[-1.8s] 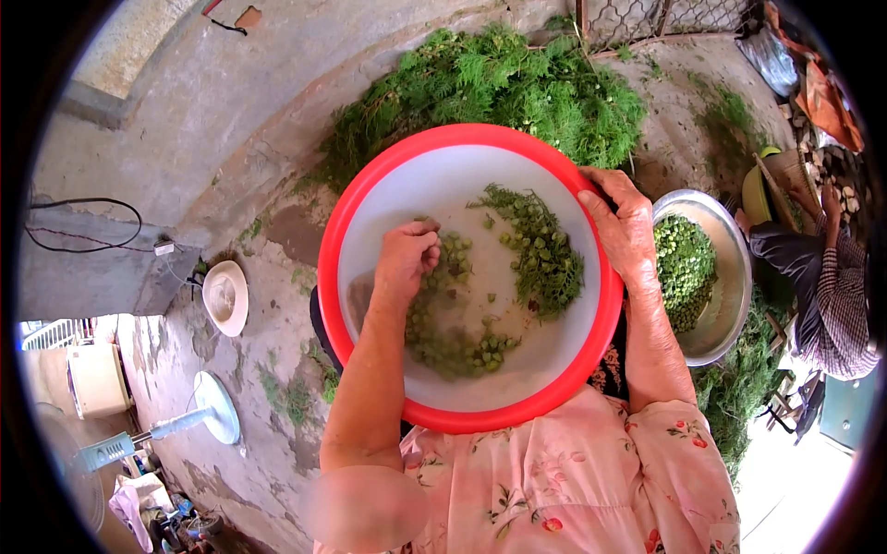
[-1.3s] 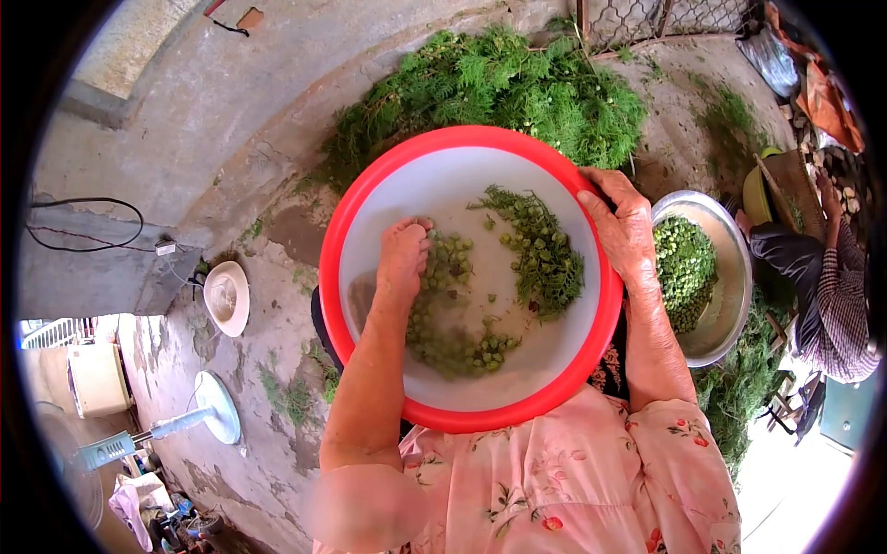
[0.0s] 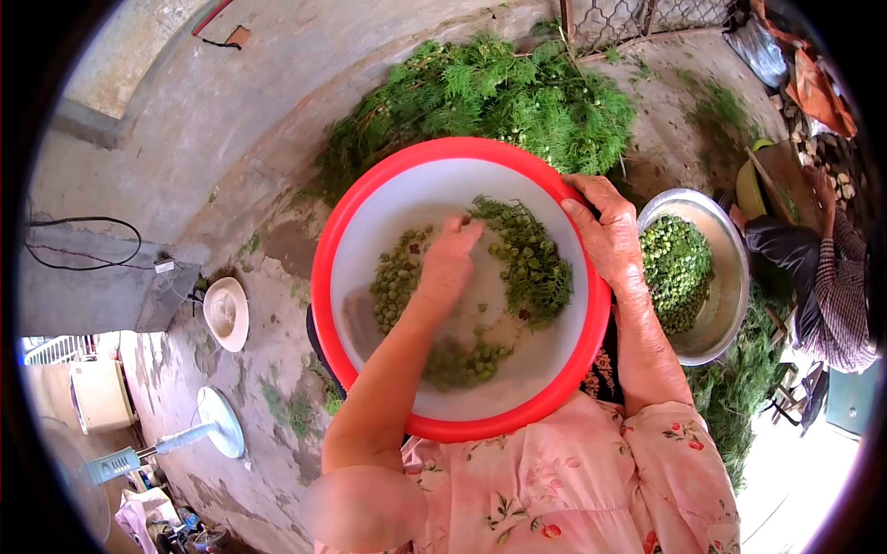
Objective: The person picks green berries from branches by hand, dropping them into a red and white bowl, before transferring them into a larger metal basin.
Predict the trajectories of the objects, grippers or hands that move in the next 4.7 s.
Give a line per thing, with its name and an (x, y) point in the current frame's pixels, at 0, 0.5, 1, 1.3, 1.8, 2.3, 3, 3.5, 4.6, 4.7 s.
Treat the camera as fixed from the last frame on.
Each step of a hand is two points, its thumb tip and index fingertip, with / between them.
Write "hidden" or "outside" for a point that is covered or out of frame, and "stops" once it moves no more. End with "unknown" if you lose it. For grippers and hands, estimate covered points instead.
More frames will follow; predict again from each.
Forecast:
red and white plastic bowl: (462, 289) (461, 289) (456, 291) (456, 291) (456, 291) (456, 291) (437, 285) (466, 254) (484, 277) (482, 277)
green berry with stem: hidden (466, 237) (446, 236) (443, 251) (450, 255) hidden hidden hidden hidden hidden
left hand: (461, 247)/(483, 221) (468, 243)/(473, 235) (435, 242)/(450, 229) (434, 254)/(445, 244) (438, 244)/(452, 247) (412, 237)/(422, 227) (327, 280)/(301, 247) (349, 233)/(332, 197) (354, 267)/(334, 237) (359, 269)/(333, 237)
right hand: (570, 204)/(570, 176) (569, 204)/(571, 176) (453, 243)/(447, 229) (455, 254)/(453, 254) (461, 261)/(465, 254) (479, 249)/(484, 234) (472, 280)/(482, 264) (530, 271)/(535, 261) (550, 296)/(551, 288) (555, 292)/(557, 283)

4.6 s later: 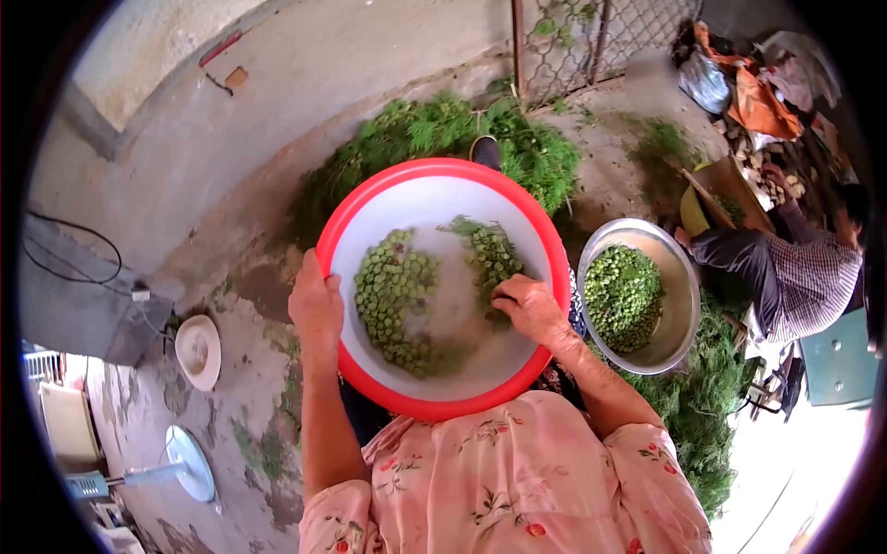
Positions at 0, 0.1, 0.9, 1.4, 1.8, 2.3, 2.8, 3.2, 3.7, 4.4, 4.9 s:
left hand: (333, 277)/(318, 250) (337, 280)/(318, 250) (342, 280)/(319, 259) (343, 279)/(322, 255) (342, 279)/(323, 253) (415, 269)/(415, 260) (423, 283)/(423, 278) (430, 284)/(432, 281) (435, 285)/(438, 284) (450, 290)/(455, 287) (452, 291)/(457, 289)
right hand: (499, 301)/(499, 294) (504, 300)/(505, 293) (475, 270)/(471, 258) (447, 265)/(430, 252) (439, 323)/(414, 305) (451, 331)/(433, 312) (464, 349)/(449, 334) (491, 299)/(481, 292) (510, 280)/(504, 277) (493, 281)/(493, 282) (514, 308)/(513, 307)

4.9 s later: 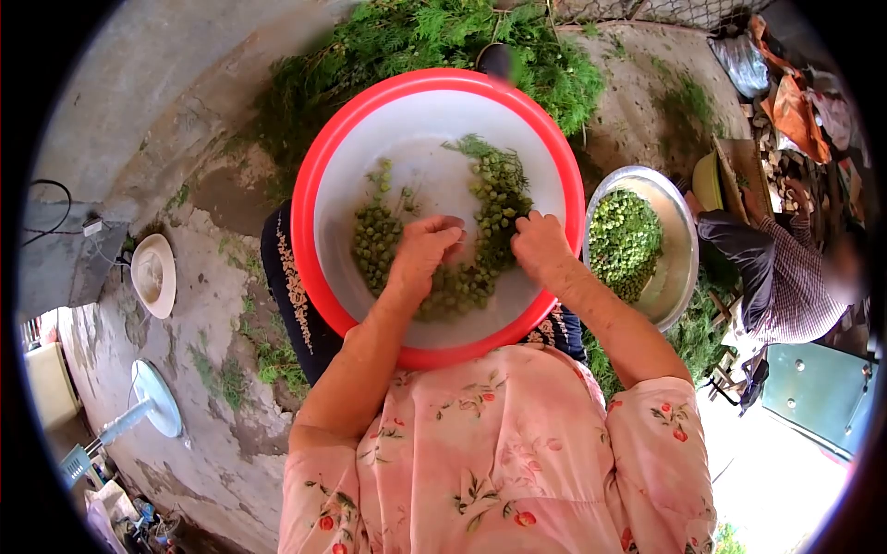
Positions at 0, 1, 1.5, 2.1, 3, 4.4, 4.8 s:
handful of green berries and sprigs: hidden (490, 234) (489, 231) (486, 238) (655, 221) hidden hidden
left hand: (457, 227)/(462, 223) (467, 219)/(474, 215) (472, 225)/(480, 226) (474, 243)/(477, 243) (418, 212)/(413, 203) (472, 236)/(480, 231) (479, 242)/(480, 240)
right hand: (524, 253)/(523, 251) (498, 222)/(489, 222) (500, 222)/(490, 219) (497, 227)/(493, 225) (664, 219)/(663, 215) (491, 246)/(490, 239) (500, 238)/(499, 232)

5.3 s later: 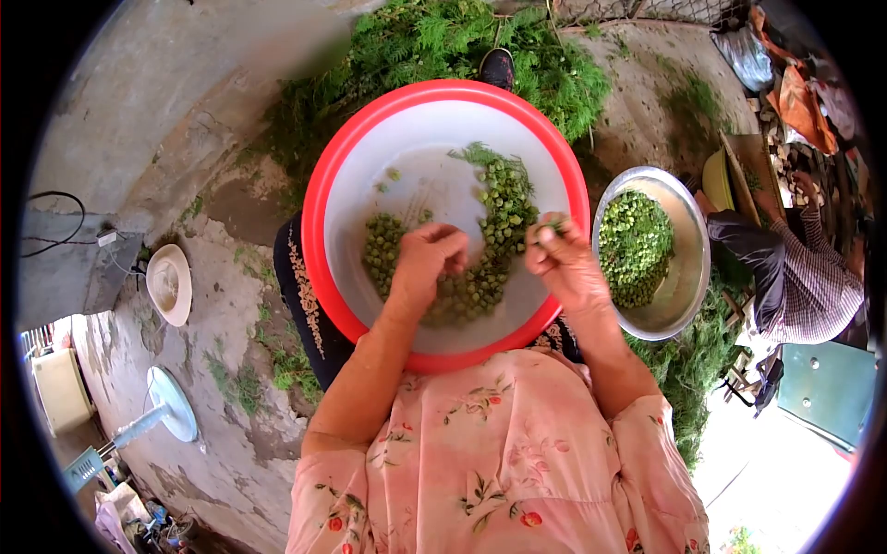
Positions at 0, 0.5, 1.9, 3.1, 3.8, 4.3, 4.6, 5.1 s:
left hand: (465, 235)/(464, 238) (438, 223)/(434, 212) (491, 266)/(492, 264) (454, 236)/(455, 228) (455, 234)/(455, 228) (454, 236)/(455, 229) (455, 237)/(455, 230) (471, 239)/(473, 230)
right hand: (544, 230)/(547, 221) (641, 230)/(646, 214) (497, 253)/(493, 253) (519, 269)/(511, 265) (512, 255)/(509, 253) (511, 265)/(511, 265) (512, 267)/(512, 265) (511, 240)/(509, 239)

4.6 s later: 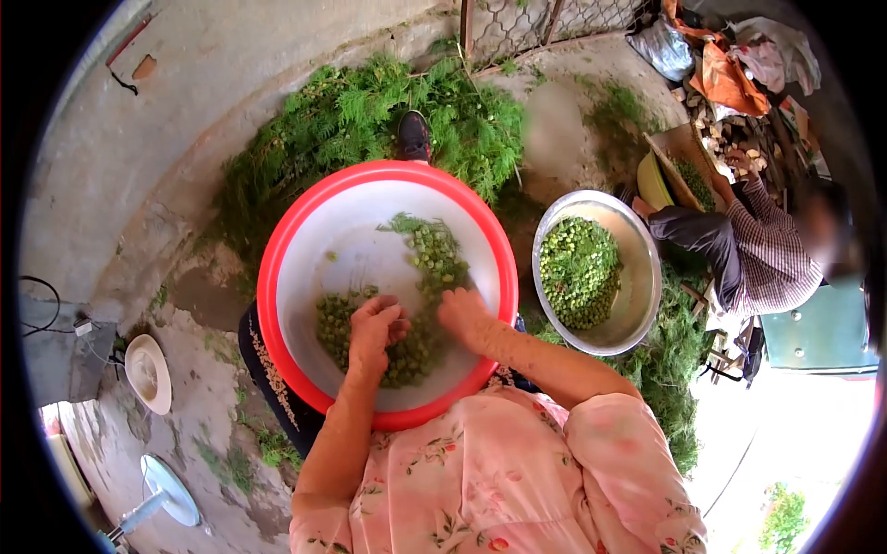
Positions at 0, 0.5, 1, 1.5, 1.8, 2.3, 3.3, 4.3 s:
handful of green berries and sprigs: hidden hidden hidden hidden hidden hidden (446, 310) (434, 327)
left hand: (394, 306)/(395, 298) (408, 306)/(410, 296) (399, 303)/(403, 297) (396, 304)/(400, 298) (396, 304)/(401, 299) (398, 304)/(402, 299) (429, 321)/(428, 297) (432, 339)/(438, 319)
right hand: (455, 321)/(455, 319) (443, 299)/(443, 298) (586, 256)/(587, 239) (455, 302)/(457, 298) (450, 305)/(451, 298) (472, 302)/(470, 301) (447, 318)/(450, 308) (440, 325)/(440, 326)

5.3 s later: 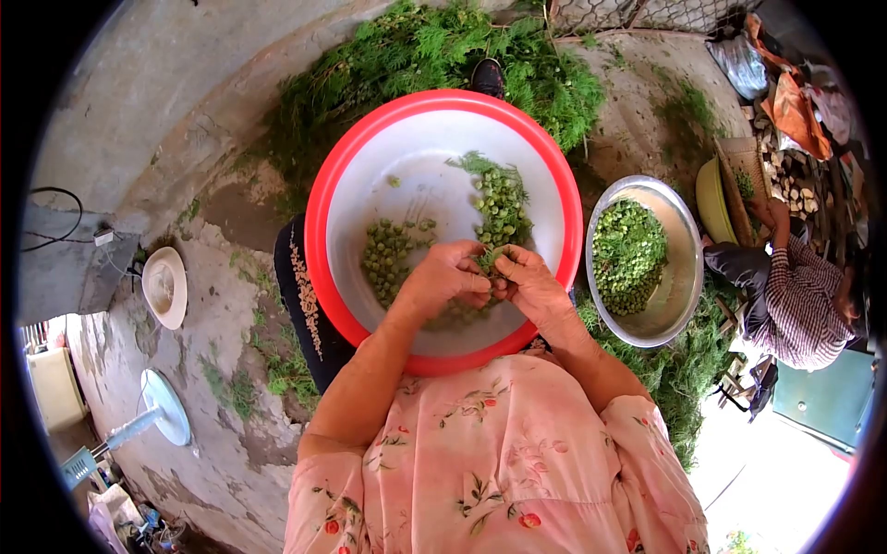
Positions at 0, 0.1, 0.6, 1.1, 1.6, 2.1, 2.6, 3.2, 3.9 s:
left hand: (489, 282)/(492, 253) (490, 279)/(493, 251) (484, 283)/(492, 258) (458, 280)/(469, 271) (451, 272)/(456, 268) (452, 254)/(454, 247) (452, 252)/(456, 248) (466, 267)/(465, 262) (452, 253)/(454, 248)
right hand: (498, 257)/(494, 257) (502, 255)/(498, 256) (493, 282)/(492, 271) (662, 242)/(660, 225) (523, 258)/(519, 256) (494, 263)/(495, 256) (483, 258)/(485, 256) (532, 244)/(524, 245) (514, 269)/(505, 243)

